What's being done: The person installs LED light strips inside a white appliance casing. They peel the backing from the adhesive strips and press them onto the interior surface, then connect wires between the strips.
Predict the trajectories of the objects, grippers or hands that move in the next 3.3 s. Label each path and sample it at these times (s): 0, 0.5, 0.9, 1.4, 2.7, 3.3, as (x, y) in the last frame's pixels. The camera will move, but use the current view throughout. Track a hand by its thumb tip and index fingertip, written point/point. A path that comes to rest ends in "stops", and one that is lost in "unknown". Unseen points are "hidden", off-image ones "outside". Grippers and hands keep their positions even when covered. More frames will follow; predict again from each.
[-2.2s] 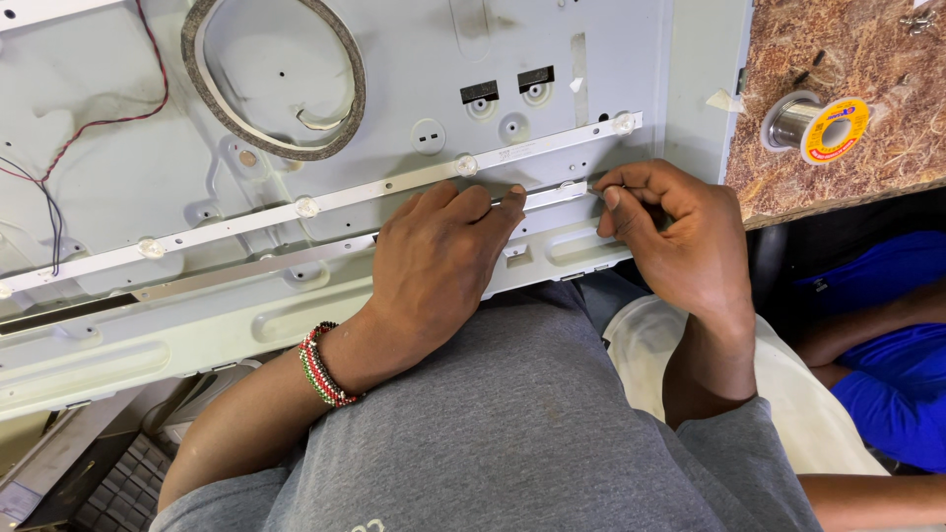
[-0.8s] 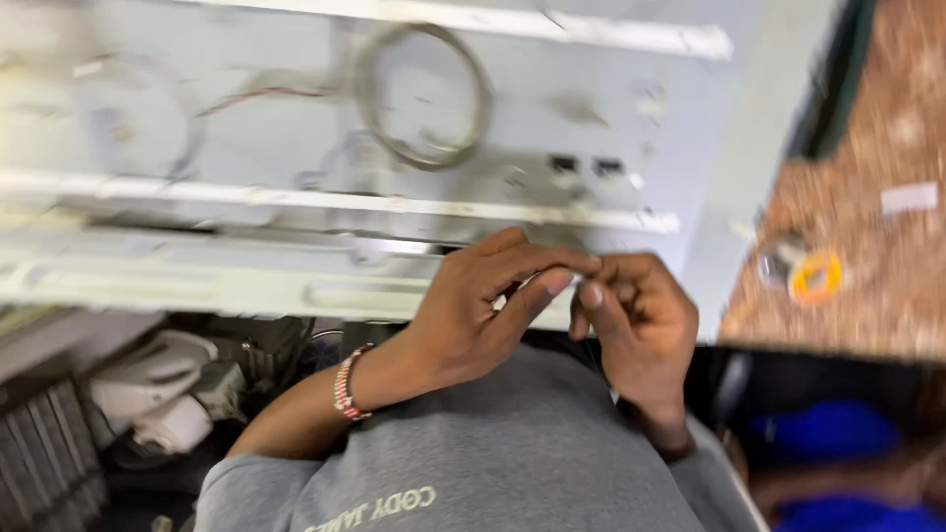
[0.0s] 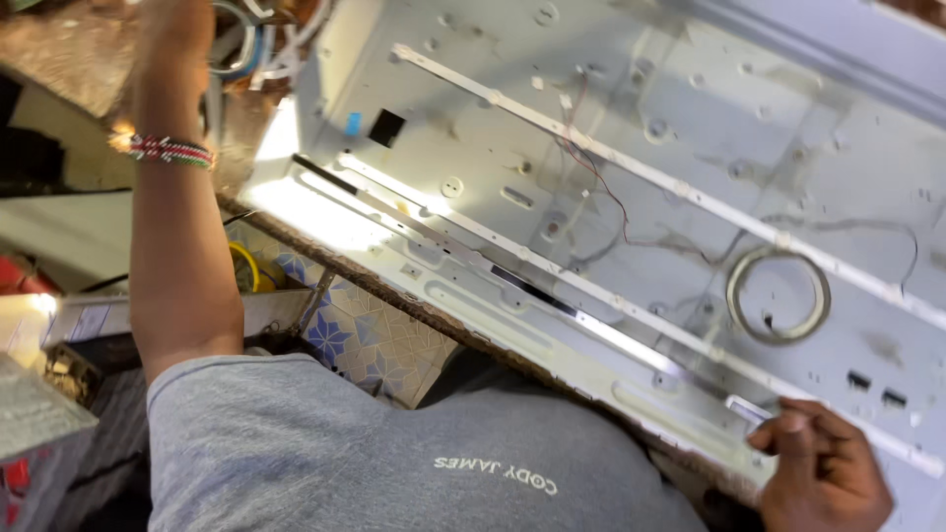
white LED strip with adhesive metal back: (514, 279) (514, 279) (514, 279) (562, 309) (548, 264) (580, 256)
right hand: (803, 408)/(795, 399) outside outside (738, 407)/(757, 384) (725, 433)/(717, 378) (721, 387)/(739, 442)

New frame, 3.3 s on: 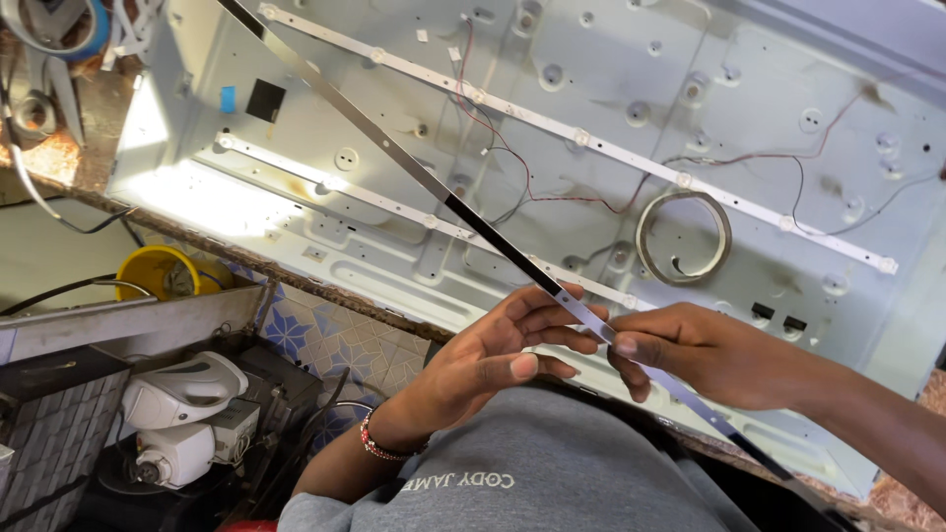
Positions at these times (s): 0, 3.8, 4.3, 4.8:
white LED strip with adhesive metal back: (473, 219) (668, 3) outside (647, 9)
left hand: (534, 359)/(580, 293) outside outside outside

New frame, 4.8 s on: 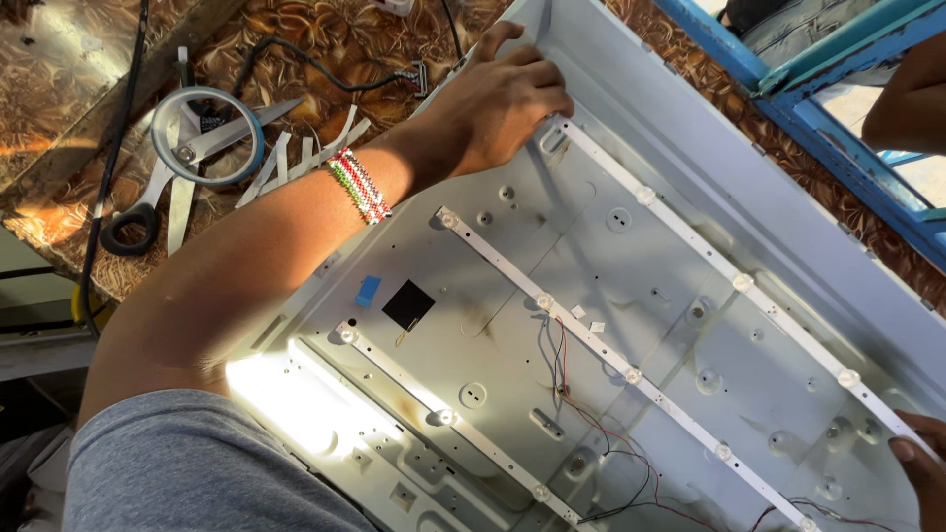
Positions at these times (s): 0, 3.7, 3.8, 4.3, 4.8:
white LED strip with adhesive metal back: (848, 380) (800, 298) (800, 298) (799, 306) (824, 339)
left hand: (530, 110)/(562, 120) (545, 123)/(553, 110) stops

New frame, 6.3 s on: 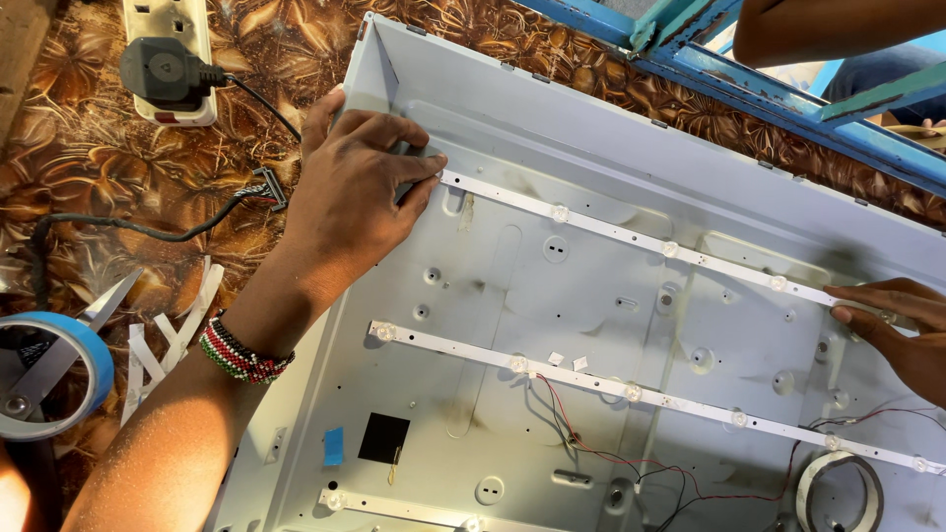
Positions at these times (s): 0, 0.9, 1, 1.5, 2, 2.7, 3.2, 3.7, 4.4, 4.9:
white LED strip with adhesive metal back: (754, 276) (752, 275) (751, 276) (757, 274) (767, 279) (763, 278) (739, 267) (747, 273) (714, 270) (716, 271)
left hand: (438, 175)/(443, 165) (429, 186)/(456, 185) (425, 189)/(454, 186) (421, 192)/(483, 182) (410, 206)/(497, 189) (422, 209)/(512, 194) (438, 205)/(498, 187) (527, 254)/(578, 199) (638, 266)/(697, 252) (636, 263)/(696, 253)
right hand: (840, 307)/(833, 287) (839, 308)/(832, 289) (838, 307)/(831, 288) (838, 300)/(827, 281) (841, 302)/(836, 283) (836, 304)/(830, 281) (852, 319)/(841, 290) (841, 322)/(846, 290) (830, 311)/(820, 307) (833, 310)/(815, 305)

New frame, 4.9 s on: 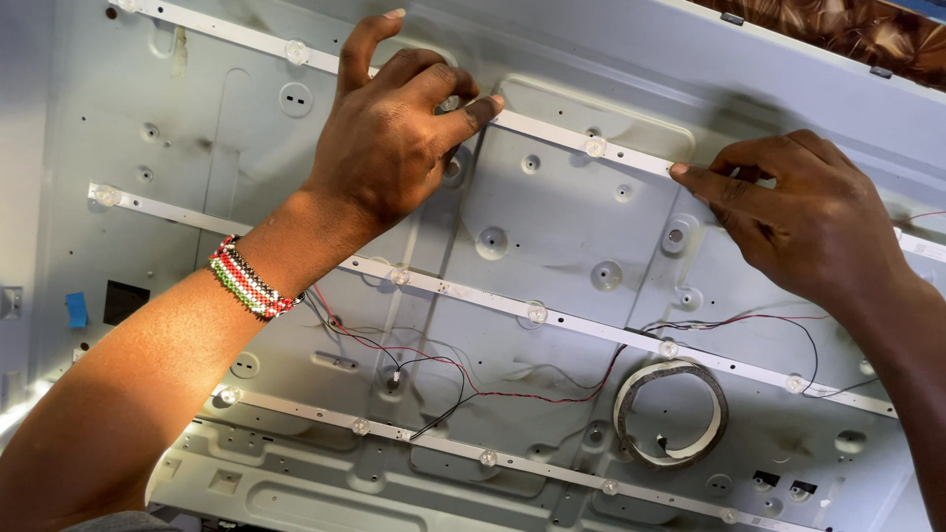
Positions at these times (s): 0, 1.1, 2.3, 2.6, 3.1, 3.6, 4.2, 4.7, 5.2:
white LED strip with adhesive metal back: (541, 130) (542, 128) (549, 126) (545, 124) (546, 126) (558, 126) (571, 136) (576, 135) (578, 139)
thin red and black wires: (593, 396) (593, 396) (593, 396) (593, 396) (593, 396) (593, 396) (617, 391) (583, 373) (571, 371)
left hand: (436, 123)/(496, 102) (451, 120)/(500, 101) (586, 221)/(520, 104) (541, 200)/(474, 92) (484, 174)/(438, 81) (706, 191)/(702, 163) (707, 171)/(701, 158) stops
right hand: (720, 186)/(683, 176) (715, 190)/(677, 175) (716, 194)/(671, 168) (712, 194)/(672, 170) (720, 191)/(681, 171) (731, 204)/(731, 141) outside outside outside/(926, 393)

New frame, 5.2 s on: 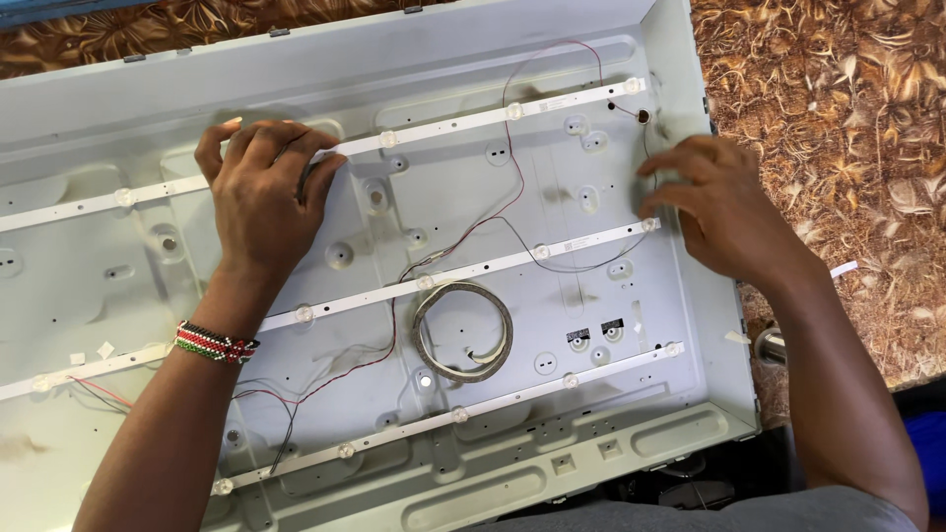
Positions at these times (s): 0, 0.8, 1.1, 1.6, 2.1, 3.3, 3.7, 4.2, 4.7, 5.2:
white LED strip with adhesive metal back: (195, 183) (194, 187) (198, 187) (202, 186) (234, 174) (239, 173) (238, 173) (240, 172) (232, 178) (232, 177)
right hand: (678, 211)/(640, 210) (550, 260)/(528, 220) (628, 365)/(622, 313) (649, 92)/(650, 73) (630, 99)/(630, 80) (629, 101)/(633, 82) (629, 101)/(633, 84) (632, 99)/(635, 80) (659, 75)/(648, 66) (649, 73)/outside

